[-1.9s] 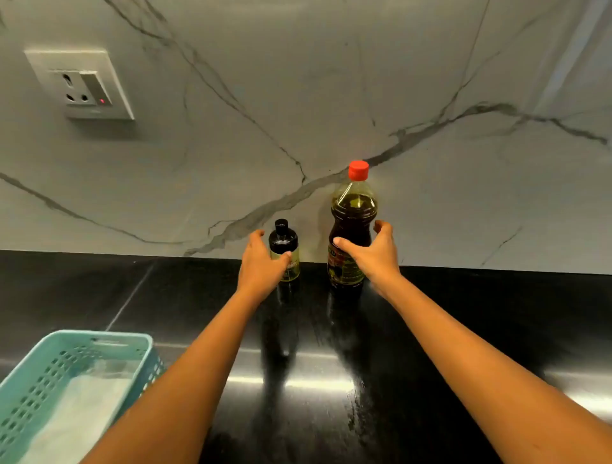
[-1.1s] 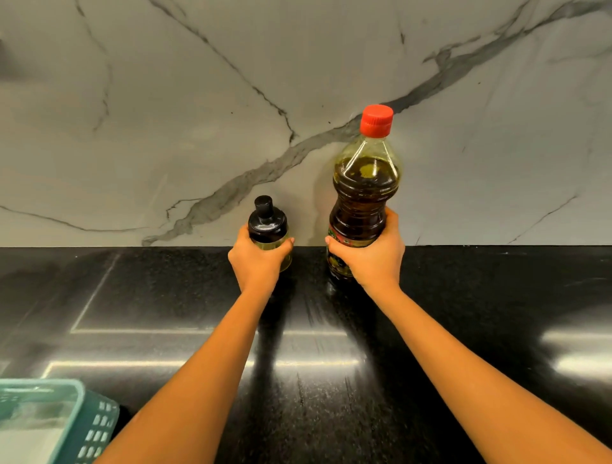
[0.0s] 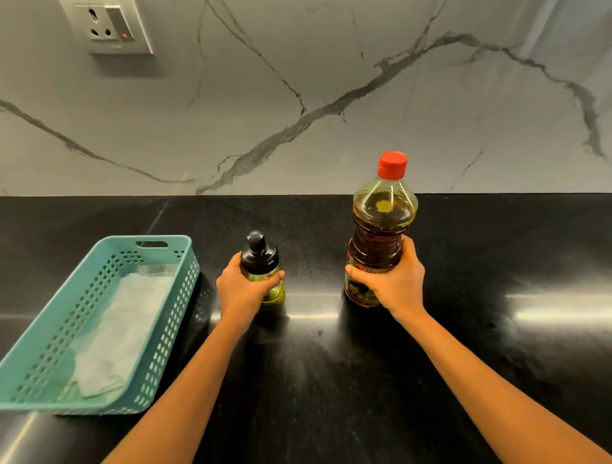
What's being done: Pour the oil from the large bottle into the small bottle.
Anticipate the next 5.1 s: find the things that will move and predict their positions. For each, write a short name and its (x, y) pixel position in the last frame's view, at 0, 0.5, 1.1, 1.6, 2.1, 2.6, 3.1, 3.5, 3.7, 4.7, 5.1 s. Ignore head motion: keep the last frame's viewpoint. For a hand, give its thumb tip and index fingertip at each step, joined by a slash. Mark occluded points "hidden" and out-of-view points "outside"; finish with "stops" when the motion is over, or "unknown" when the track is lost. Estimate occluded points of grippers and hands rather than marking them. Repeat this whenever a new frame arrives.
large plastic oil bottle: (379, 234) (384, 241) (379, 241) (379, 241) (379, 241) (379, 241) (379, 241) (383, 246) stops
small glass oil bottle: (263, 276) (260, 286) (256, 289) (253, 286) (252, 285) (253, 284) stops
black spout cap: (258, 248) (255, 258) (251, 256) (251, 254) (297, 260) (301, 278) (308, 297) stops
red bottle cap: (393, 162) (405, 168) (403, 169) (403, 169) (403, 169) (403, 169) (403, 169) (408, 164) (407, 165) (409, 145) (442, 255)
left hand: (284, 277)/(261, 257) (282, 288)/(256, 265) (273, 270)/(252, 248) (272, 272)/(252, 251) (270, 272)/(250, 249) (269, 271)/(247, 247) (295, 238)/(269, 200) (409, 203)/(387, 172) (413, 205)/(392, 178) (411, 209)/(391, 182) (411, 211)/(386, 180)
right hand: (348, 270)/(382, 235) (349, 276)/(400, 232) (256, 255)/(255, 232) (252, 252)/(244, 236) (302, 266)/(310, 261) (310, 282)/(313, 271) (316, 201)/(323, 178) (386, 165)/(406, 157) (389, 164)/(404, 164) (398, 157)/(398, 132) (434, 261)/(455, 239)

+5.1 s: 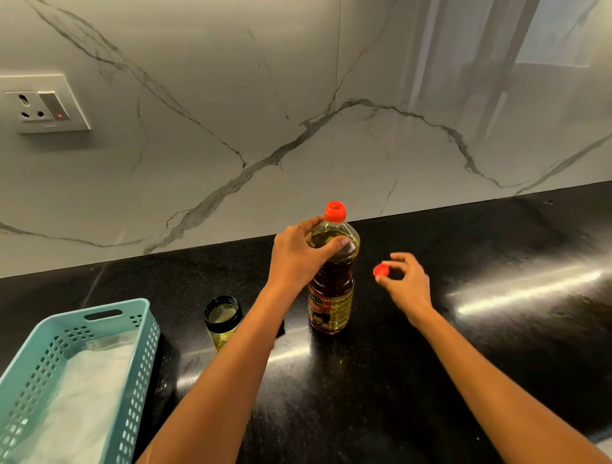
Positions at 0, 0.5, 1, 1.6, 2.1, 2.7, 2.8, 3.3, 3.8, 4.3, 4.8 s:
large plastic oil bottle: (332, 276) (332, 274) (331, 275) (333, 271) (318, 271) (311, 265) (312, 264) (314, 263) (319, 260) (313, 244) (313, 227)
small glass oil bottle: (225, 325) (225, 325) (225, 325) (221, 331) (216, 334) stops
red bottle cap: (382, 271) (382, 307) stops
left hand: (347, 239)/(324, 217) (347, 239)/(323, 218) (330, 249)/(302, 216) (243, 313)/(219, 298) (244, 315)/(223, 301) (238, 315)/(224, 299) (231, 316)/(220, 297) (211, 316)/(209, 295) stops
right hand: (377, 277)/(389, 255) (378, 314)/(390, 294) (333, 297)/(348, 251) (308, 273)/(333, 247) (291, 280)/(308, 244) (286, 288)/(283, 253) (289, 288)/(284, 253) (295, 289)/(286, 253) (302, 283)/(289, 251) (298, 258)/(281, 239) (297, 238)/(278, 221)

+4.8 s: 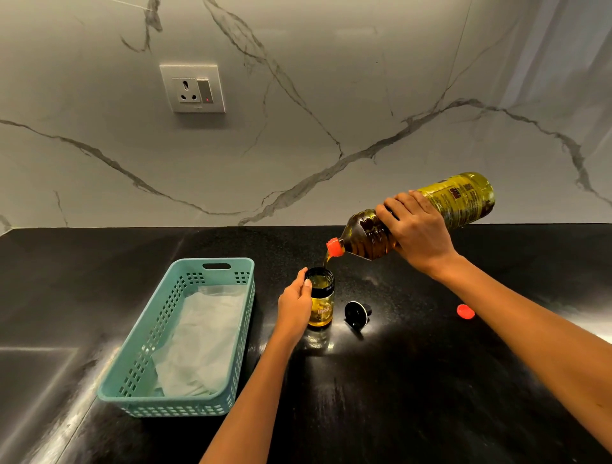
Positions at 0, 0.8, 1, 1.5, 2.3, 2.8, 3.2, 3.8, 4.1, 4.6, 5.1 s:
large plastic oil bottle: (414, 217) (414, 211) (413, 210) (411, 210) (410, 208) (411, 209) (411, 209) stops

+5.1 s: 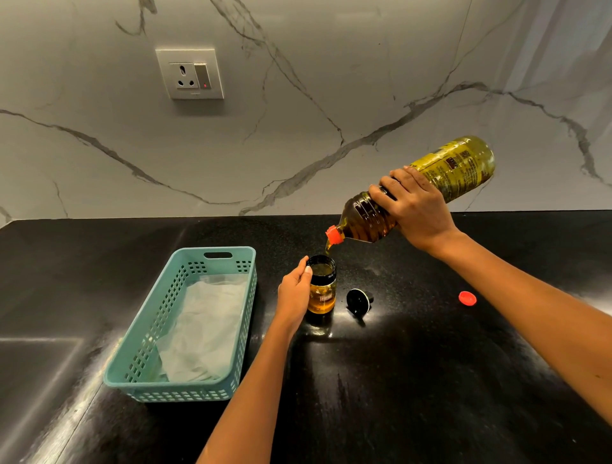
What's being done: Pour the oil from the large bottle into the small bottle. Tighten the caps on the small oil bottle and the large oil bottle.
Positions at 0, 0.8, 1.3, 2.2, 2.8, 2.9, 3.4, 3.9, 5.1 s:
large plastic oil bottle: (414, 190) (411, 190) (411, 191) (410, 194) (411, 207) (411, 210) (409, 232) (403, 242) (414, 244)
right hand: (397, 201)/(379, 183) (395, 199)/(377, 181) (395, 200)/(377, 182) (395, 204)/(377, 187) (397, 215)/(380, 198) (397, 218)/(380, 200) (392, 251)/(384, 216) (378, 257)/(388, 216) (389, 239)/(426, 218)

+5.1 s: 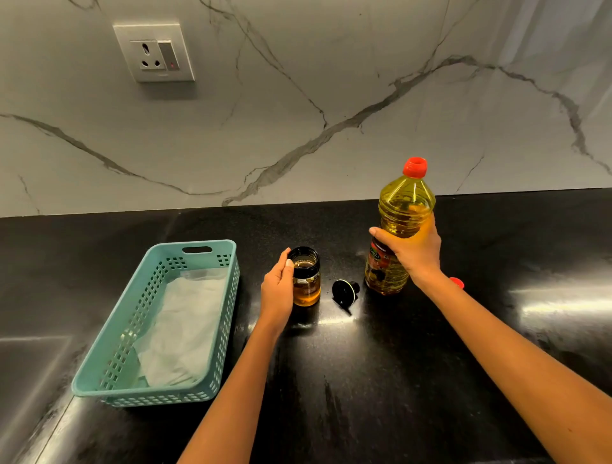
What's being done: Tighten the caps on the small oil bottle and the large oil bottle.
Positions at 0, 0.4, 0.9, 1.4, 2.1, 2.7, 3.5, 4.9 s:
black spout cap: (345, 292) (345, 292) (344, 293) (318, 238) (302, 257) stops
red bottle cap: (457, 283) (457, 283) (457, 283) (457, 283) (457, 283) (457, 283) (457, 283) (426, 155)
left hand: (289, 262)/(288, 248) (289, 262)/(288, 248) (289, 262)/(288, 249) (293, 263)/(291, 252) (315, 280)/(293, 249) (321, 278)/(288, 241) (426, 199)/(400, 177) (427, 197)/(407, 173)
right hand: (373, 227)/(411, 204) (362, 285)/(350, 261) (350, 302)/(344, 277) (326, 240)/(320, 224) (308, 253)/(294, 237) (299, 256)/(292, 225) (448, 274)/(447, 263) (412, 168)/(420, 160)

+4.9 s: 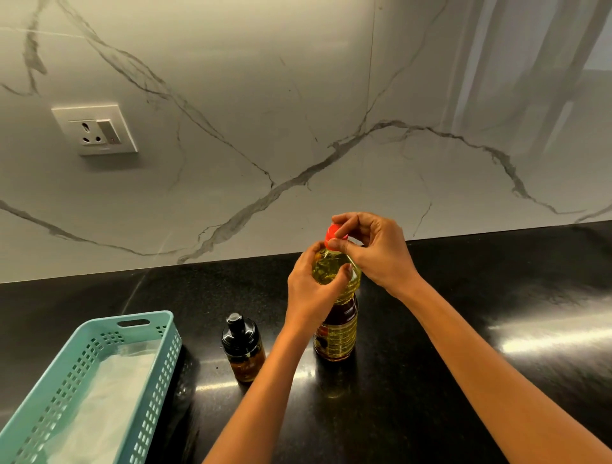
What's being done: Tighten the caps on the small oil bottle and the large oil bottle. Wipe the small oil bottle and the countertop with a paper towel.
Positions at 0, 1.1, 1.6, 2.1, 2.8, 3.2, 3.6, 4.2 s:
large plastic oil bottle: (337, 298) (337, 298) (336, 298) (329, 297) (336, 285) (326, 233) (320, 221) (318, 216)
red bottle cap: (337, 232) (337, 235) (337, 234) (333, 236) (338, 229) (325, 179) (318, 175) (316, 173)
left hand: (351, 267)/(332, 242) (356, 266)/(332, 242) (355, 272)/(332, 238) (345, 303)/(324, 260) (328, 325)/(318, 282) (324, 271)/(313, 233) (318, 256)/(309, 224) (312, 256)/(297, 223)
right hand: (329, 242)/(335, 234) (333, 239)/(322, 223) (328, 234)/(336, 224) (335, 269)/(340, 246) (328, 327)/(347, 282) (323, 270)/(335, 232) (317, 253)/(326, 222) (314, 249)/(334, 220)

